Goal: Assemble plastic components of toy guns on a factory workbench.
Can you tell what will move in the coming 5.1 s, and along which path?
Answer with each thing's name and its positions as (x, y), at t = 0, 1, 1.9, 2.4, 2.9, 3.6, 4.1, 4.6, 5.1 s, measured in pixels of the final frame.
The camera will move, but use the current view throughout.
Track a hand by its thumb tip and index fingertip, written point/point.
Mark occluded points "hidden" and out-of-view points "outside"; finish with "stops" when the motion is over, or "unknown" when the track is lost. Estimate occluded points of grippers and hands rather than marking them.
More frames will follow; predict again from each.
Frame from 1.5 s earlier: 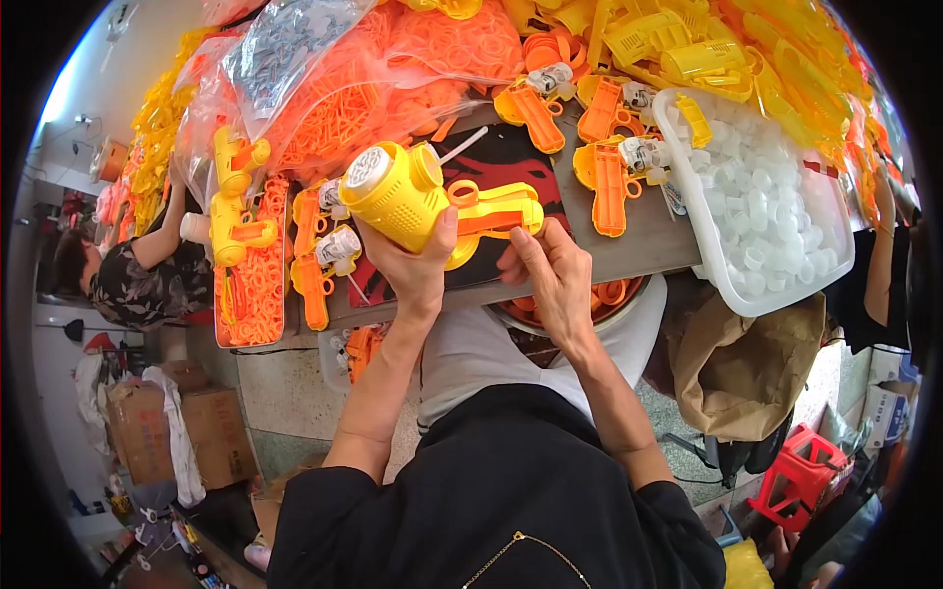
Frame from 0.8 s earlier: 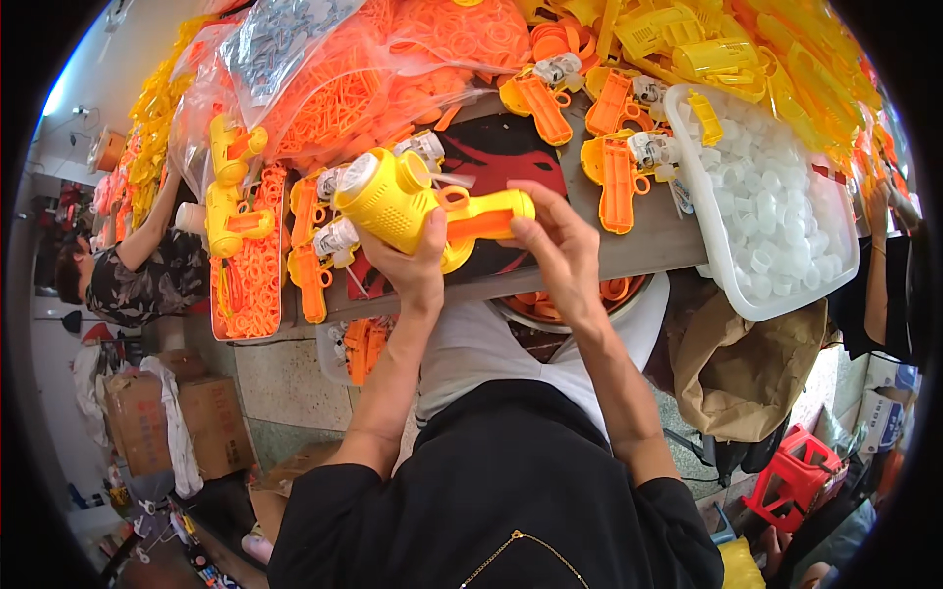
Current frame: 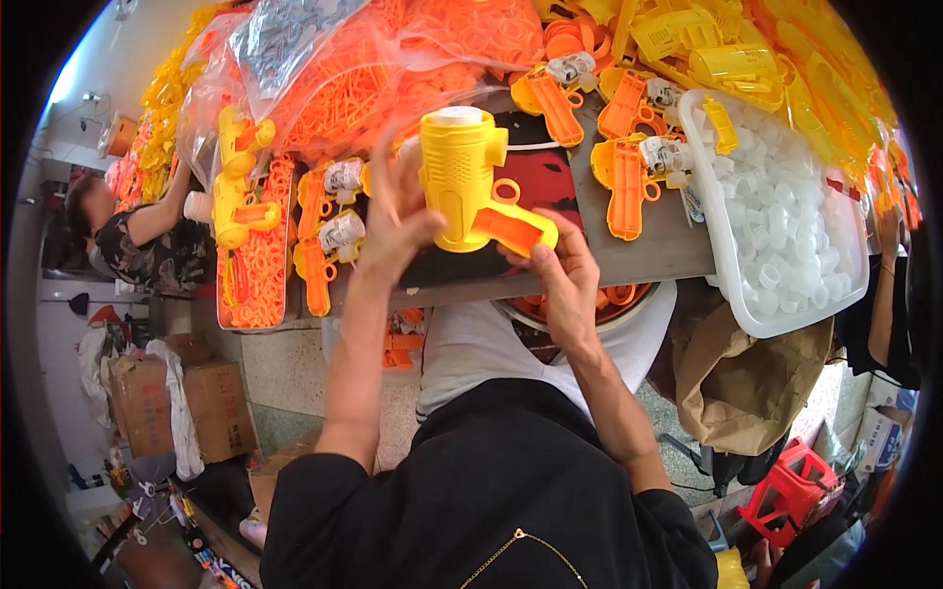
yellow toy gun with orange grip: (469, 188) (469, 212) (233, 94) stops
toy gun body with white motor: (411, 158) (411, 158) (411, 158) (411, 164) (482, 198) (489, 223) (489, 223) (480, 209) (482, 209)
yellow vented gun shell half: hidden hidden hidden outside outside outside (461, 227) (470, 297) (473, 299)
left hand: (449, 218)/(404, 120) (474, 247)/(434, 178) (253, 101)/(230, 76) (431, 202)/(414, 142) (520, 273)/(510, 187) (487, 205)/(460, 117) (453, 255)/(457, 189) (465, 314)/(470, 265) (461, 314)/(475, 263)
right hand: (535, 243)/(532, 211) (519, 233)/(525, 158) (535, 244)/(523, 233) (526, 221)/(517, 208) (492, 2)/outside outside (555, 215)/(547, 188) (510, 213)/(519, 184) (517, 219)/(517, 188)

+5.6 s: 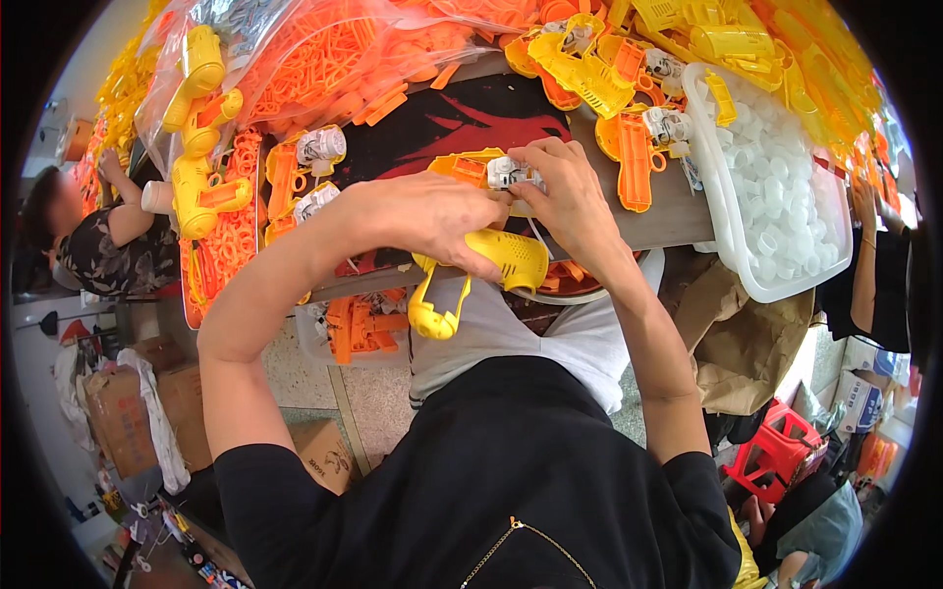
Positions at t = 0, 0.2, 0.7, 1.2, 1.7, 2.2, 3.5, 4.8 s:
toy gun body with white motor: (474, 172) (468, 174) (465, 197) (463, 195) (464, 197) (465, 201) (470, 207) (507, 196)
yellow vented gun shell half: (488, 259) (450, 244) (479, 179) (481, 178) (484, 181) (483, 184) (489, 190) (495, 197)
left hand: (485, 278)/(479, 228) (439, 269)/(461, 213) (476, 204)/(499, 147) (472, 209)/(495, 151) (466, 212)/(493, 156) (472, 211)/(498, 158) (469, 222)/(504, 155) (506, 225)/(505, 164)
right hand: (518, 189)/(515, 154) (508, 188)/(505, 153) (539, 203)/(535, 135) (528, 209)/(527, 136) (524, 211)/(525, 141) (525, 210)/(522, 142) (524, 216)/(521, 146) (483, 238)/(499, 145)

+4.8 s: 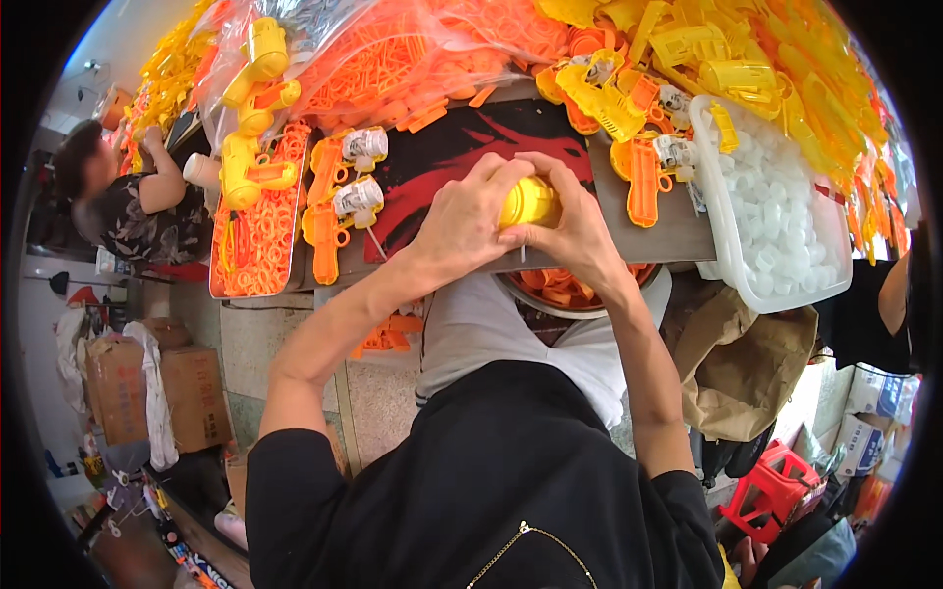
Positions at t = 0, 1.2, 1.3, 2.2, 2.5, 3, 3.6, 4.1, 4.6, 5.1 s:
toy gun body with white motor: (526, 206) (460, 194) (463, 193) (488, 200) (499, 204) (410, 198) (377, 192) stops
toy gun body with white motor: (337, 215) (337, 215) (337, 215) (337, 215) (336, 217) (328, 217) (512, 177) (500, 167) (508, 177) (505, 177)
yellow vented gun shell half: (516, 205) (446, 204) (449, 204) (480, 191) (491, 196) (409, 186) (384, 174) stops
yellow vented gun shell half: (601, 100) (601, 100) (601, 100) (601, 100) (601, 100) (601, 100) (596, 102) (527, 116) (472, 247) (480, 240)
left hand: (524, 231)/(526, 176) (442, 208)/(438, 121) (443, 204)/(436, 125) (471, 138)/(448, 115) (352, 241)/(310, 219) (333, 263)/(296, 236) (489, 221)/(473, 168) (476, 165)/(500, 87) (463, 286)/(491, 214) (475, 268)/(495, 212)
right hand: (503, 240)/(523, 160) (532, 236)/(532, 184) (531, 236)/(533, 183) (550, 221)/(542, 209) (564, 209)/(551, 210) (421, 246)/(444, 223) (618, 132)/(628, 122) (590, 126)/(578, 131) (562, 221)/(572, 159) (554, 218)/(558, 153)

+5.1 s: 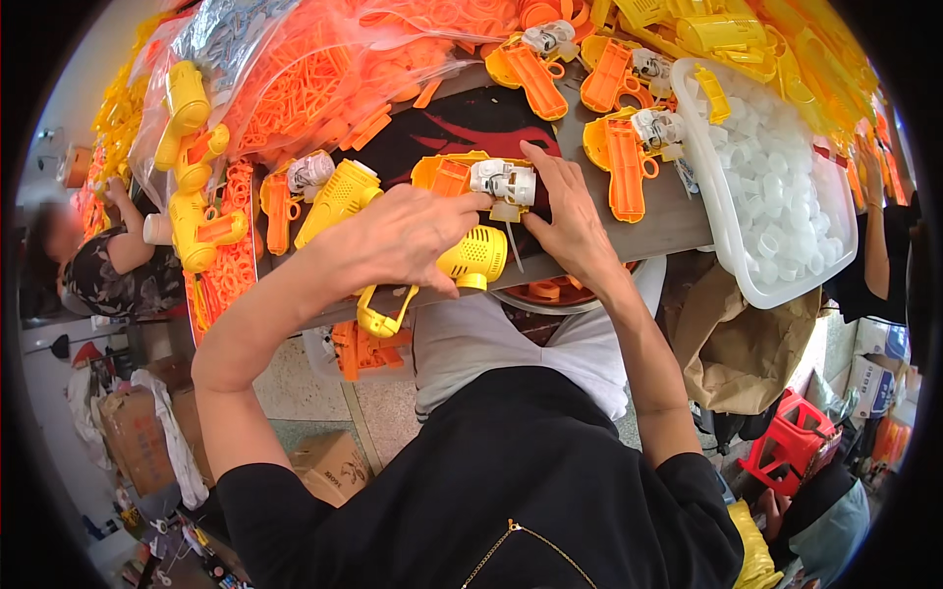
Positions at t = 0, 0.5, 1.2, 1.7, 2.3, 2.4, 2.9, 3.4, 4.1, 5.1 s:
toy gun body with white motor: (469, 180) (467, 195) (462, 198) (460, 200) (493, 210) (487, 213) (475, 214) (386, 201) (399, 208) (454, 188)
yellow vented gun shell half: (449, 258) (447, 172) (475, 182) (473, 183) (485, 216) (477, 218) (478, 238) (370, 207) (386, 221) (439, 191)
left hand: (449, 288)/(462, 224) (455, 210)/(471, 136) (466, 215)/(489, 160) (464, 226)/(494, 155) (501, 246)/(481, 187) (506, 249)/(487, 184) (462, 259)/(441, 184) (404, 252)/(387, 151) (378, 232)/(352, 140) (480, 242)/(469, 175)
right hand: (530, 216)/(526, 143) (531, 211)/(529, 137) (519, 215)/(523, 140) (498, 203)/(512, 150) (487, 228)/(489, 166) (475, 246)/(480, 161) (491, 251)/(485, 180) (488, 258)/(480, 188) (488, 264)/(488, 200) (503, 232)/(468, 248)

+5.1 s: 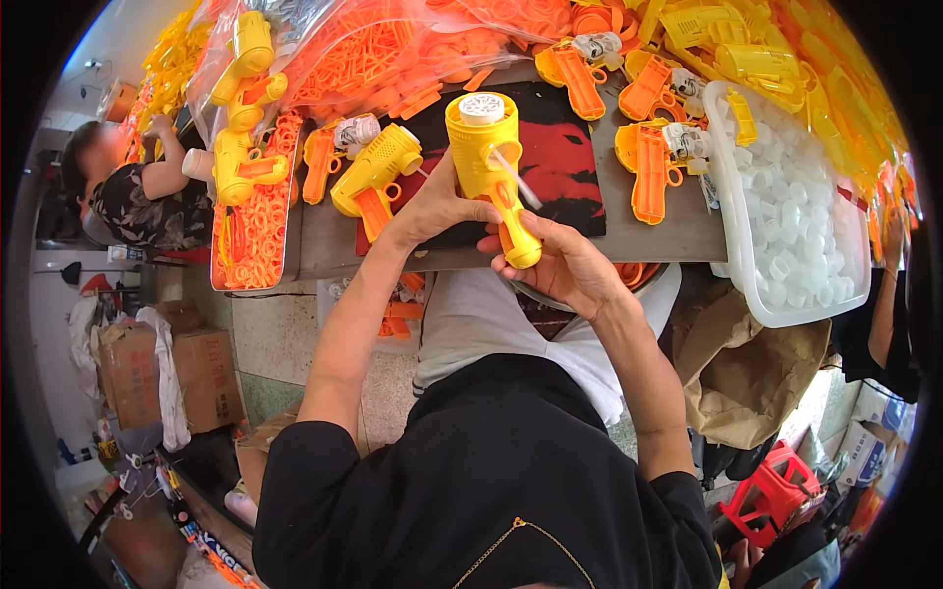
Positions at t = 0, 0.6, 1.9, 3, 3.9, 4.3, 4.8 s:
toy gun body with white motor: (491, 165) (494, 150) (502, 158) (517, 169) (419, 215) (361, 182) (384, 187)
toy gun body with white motor: (333, 144) (333, 144) (333, 144) (333, 144) (336, 132) (329, 149) (507, 176)
yellow vented gun shell half: (476, 165) (475, 153) (480, 154) (522, 156) (439, 204) (366, 178) (370, 163)
left hand: (506, 219)/(505, 158) (501, 208)/(507, 147) (508, 201)/(506, 143) (430, 148)/(421, 100) (330, 162)/(334, 99) (314, 191)/(328, 102) (485, 212)/(515, 142)
right hand: (529, 210)/(494, 222) (537, 203)/(494, 210) (510, 244)/(538, 194) (563, 214)/(553, 194) (488, 261)/(486, 231) (393, 235)/(400, 205) (585, 61)/(587, 53)

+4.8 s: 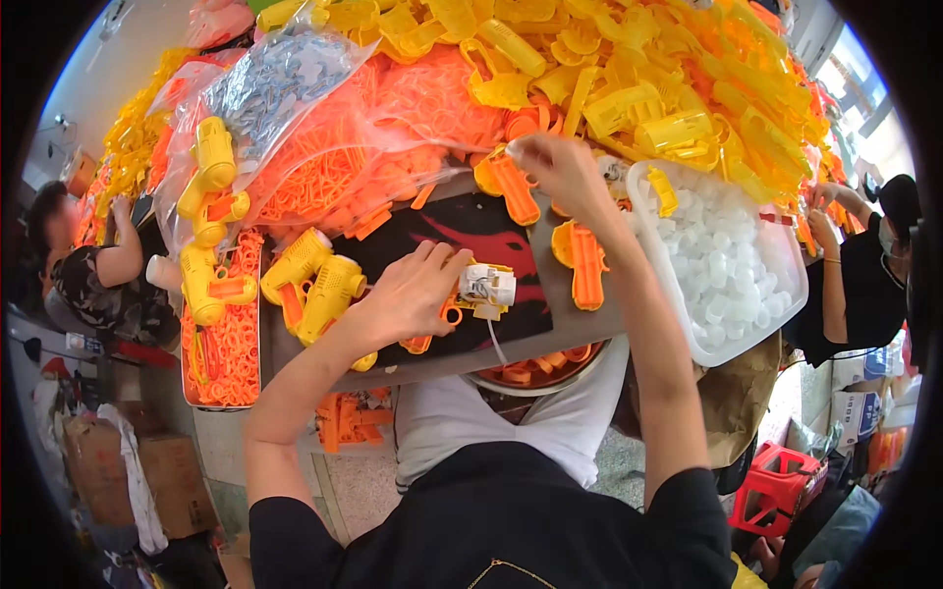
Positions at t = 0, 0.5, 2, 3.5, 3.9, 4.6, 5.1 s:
toy gun body with white motor: (460, 287) (448, 292) (446, 300) (442, 309) (441, 306) (471, 303) (438, 279)
yellow vented gun shell half: hidden hidden (460, 285) (460, 294) (450, 292) (473, 320) (425, 279)
left hand: (443, 320)/(463, 254) (412, 255)/(420, 198) (452, 309)/(470, 257) (443, 322)/(474, 263) (440, 319)/(427, 250) (476, 344)/(463, 284) (444, 335)/(435, 272)
right hand: (518, 169)/(519, 158) (488, 83)/(494, 78) (494, 308)/(487, 241) (489, 315)/(492, 247) (481, 317)/(488, 256) (478, 342)/(481, 274) (490, 323)/(503, 241)

